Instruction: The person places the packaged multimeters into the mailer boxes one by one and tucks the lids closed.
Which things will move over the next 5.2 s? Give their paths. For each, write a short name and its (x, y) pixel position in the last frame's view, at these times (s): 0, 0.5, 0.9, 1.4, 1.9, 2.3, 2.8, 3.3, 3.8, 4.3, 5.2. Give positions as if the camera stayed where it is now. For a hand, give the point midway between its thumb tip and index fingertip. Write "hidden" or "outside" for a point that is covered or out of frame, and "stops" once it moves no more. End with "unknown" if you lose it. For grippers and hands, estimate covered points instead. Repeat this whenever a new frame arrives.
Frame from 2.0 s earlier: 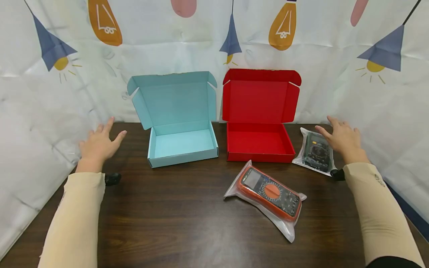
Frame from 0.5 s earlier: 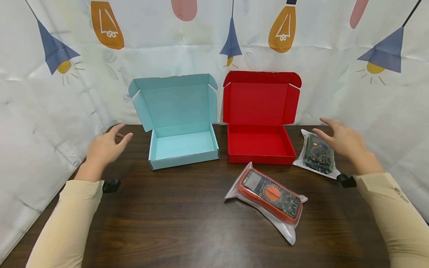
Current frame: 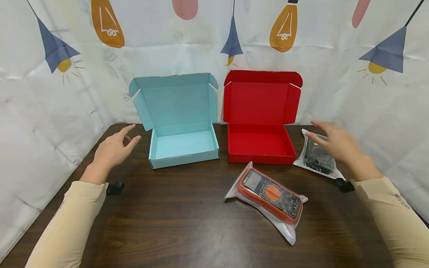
bagged orange multimeter: (270, 196) (270, 196) (270, 196) (270, 196) (270, 196) (270, 196) (270, 196) (269, 196) (269, 196) (269, 196) (264, 190)
left hand: (128, 130) (133, 134) (138, 136) (143, 140) (145, 142) stops
right hand: (305, 128) (293, 135) (282, 143) (268, 158) (261, 169) (256, 179) (252, 186) (247, 196) (247, 196) (248, 194) (243, 189)

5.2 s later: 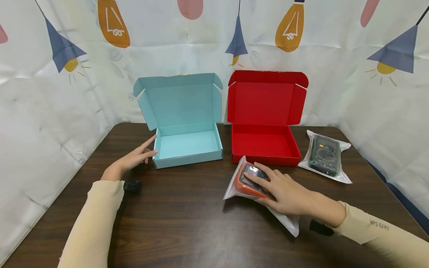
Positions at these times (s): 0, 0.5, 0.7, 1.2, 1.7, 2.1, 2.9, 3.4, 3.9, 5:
bagged orange multimeter: (267, 191) (260, 182) (257, 179) (247, 172) (234, 164) (223, 158) (211, 147) (207, 144) (201, 138) (186, 133)
right hand: (246, 190) (238, 183) (235, 180) (226, 175) (213, 167) (204, 161) (192, 148) (186, 146) (181, 141) (165, 136)

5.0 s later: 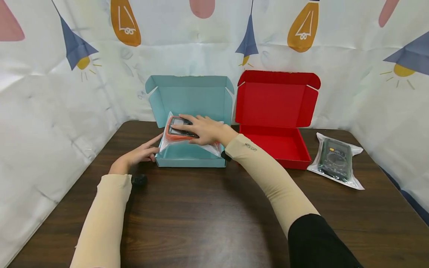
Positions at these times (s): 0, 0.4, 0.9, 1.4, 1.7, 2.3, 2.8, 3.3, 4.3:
bagged orange multimeter: (194, 132) (193, 134) (196, 141) stops
right hand: (173, 135) (173, 138) (175, 145) (174, 146) (173, 147) (174, 148) (180, 147) (181, 147) (200, 143)

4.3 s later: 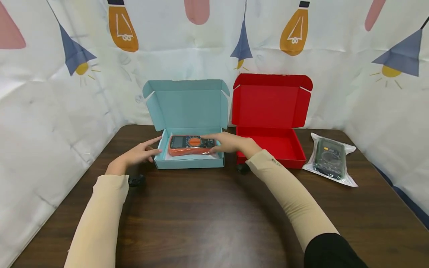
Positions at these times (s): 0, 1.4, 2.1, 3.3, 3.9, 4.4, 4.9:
left hand: (153, 144) (142, 109) (146, 110) (144, 116) (145, 119) (146, 123) (145, 125)
right hand: (198, 145) (221, 110) (217, 115) (212, 121) (210, 125) (213, 129) (213, 129)

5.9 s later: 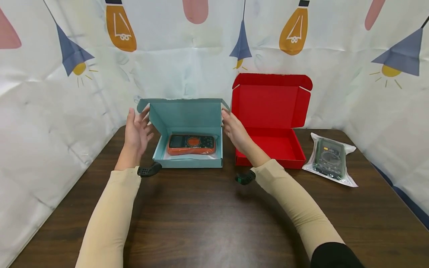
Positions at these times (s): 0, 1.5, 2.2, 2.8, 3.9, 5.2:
light blue mailer box: (187, 133) (186, 134) (187, 139) (187, 141) (188, 146) (184, 144)
left hand: (134, 106) (134, 105) (142, 110) (148, 120) (152, 134) (152, 142)
right hand: (216, 110) (213, 102) (211, 111) (208, 122) (207, 134) (198, 148)

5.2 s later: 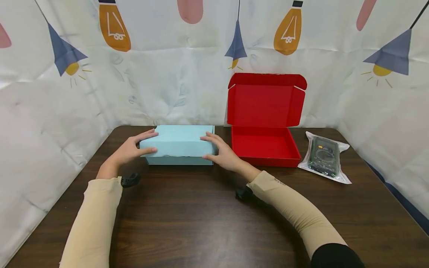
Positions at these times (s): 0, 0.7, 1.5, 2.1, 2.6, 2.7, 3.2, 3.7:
right hand: (194, 148) (195, 151) (189, 150) (189, 151) (189, 153) (189, 154) (189, 155) (194, 157)

